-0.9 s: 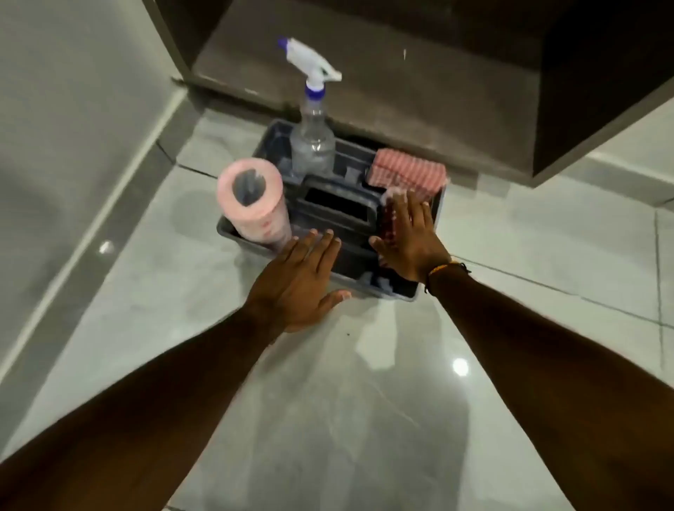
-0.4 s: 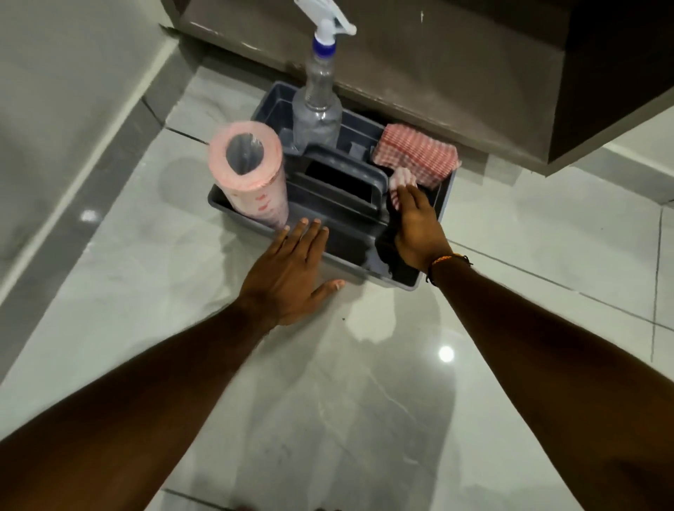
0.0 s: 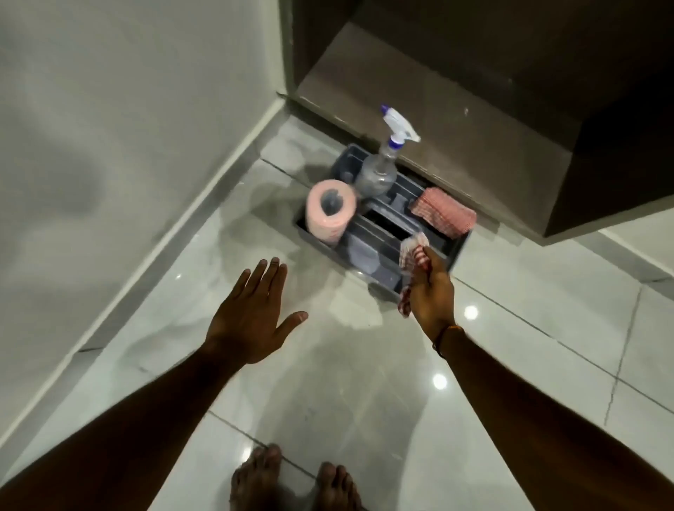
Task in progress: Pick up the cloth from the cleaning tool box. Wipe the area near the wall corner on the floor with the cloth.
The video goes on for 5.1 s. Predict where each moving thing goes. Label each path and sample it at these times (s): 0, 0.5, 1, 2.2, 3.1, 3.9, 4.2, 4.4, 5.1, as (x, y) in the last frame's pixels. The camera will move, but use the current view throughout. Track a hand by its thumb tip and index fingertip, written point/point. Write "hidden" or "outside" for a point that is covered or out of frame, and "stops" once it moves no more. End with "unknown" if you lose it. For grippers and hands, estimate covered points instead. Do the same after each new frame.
red and white checkered cloth: (413, 263) (250, 266) (226, 264) (155, 290) (217, 211) (165, 276) (138, 311) (137, 314) (242, 182)
left hand: (303, 309)/(279, 262) (166, 357)/(134, 333) (202, 343)/(163, 326) (186, 342)/(143, 331) (180, 345)/(135, 337) (179, 348)/(130, 341) (174, 351)/(128, 345) (173, 351)/(128, 346) (178, 347)/(124, 342)
right hand: (419, 267)/(414, 267) (260, 277)/(256, 253) (228, 291)/(220, 266) (161, 313)/(145, 299) (227, 230)/(210, 217) (180, 299)/(157, 283) (150, 333)/(127, 319) (144, 338)/(124, 323) (238, 199)/(235, 180)

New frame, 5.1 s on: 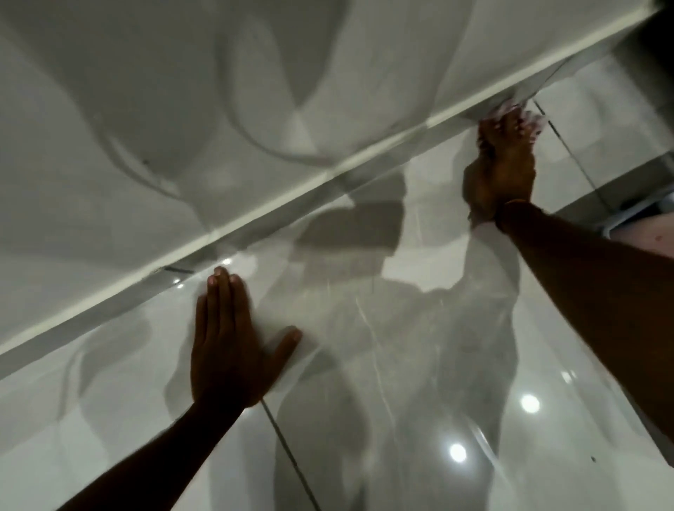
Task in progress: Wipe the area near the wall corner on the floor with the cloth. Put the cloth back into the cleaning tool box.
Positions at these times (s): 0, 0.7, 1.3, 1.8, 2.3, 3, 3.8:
red and white checkered cloth: (513, 122) (322, 219) (241, 267) (398, 179) (550, 106) (256, 262) outside
left hand: (294, 327)/(229, 279) (287, 327)/(221, 283) (268, 342)/(222, 292) (277, 320)/(217, 277) (278, 321)/(217, 277) (265, 338)/(221, 296) outside
right hand: (488, 148)/(497, 115) (316, 258)/(296, 225) (228, 309)/(217, 275) (393, 216)/(375, 186) (519, 127)/(529, 96) (237, 306)/(229, 269) outside

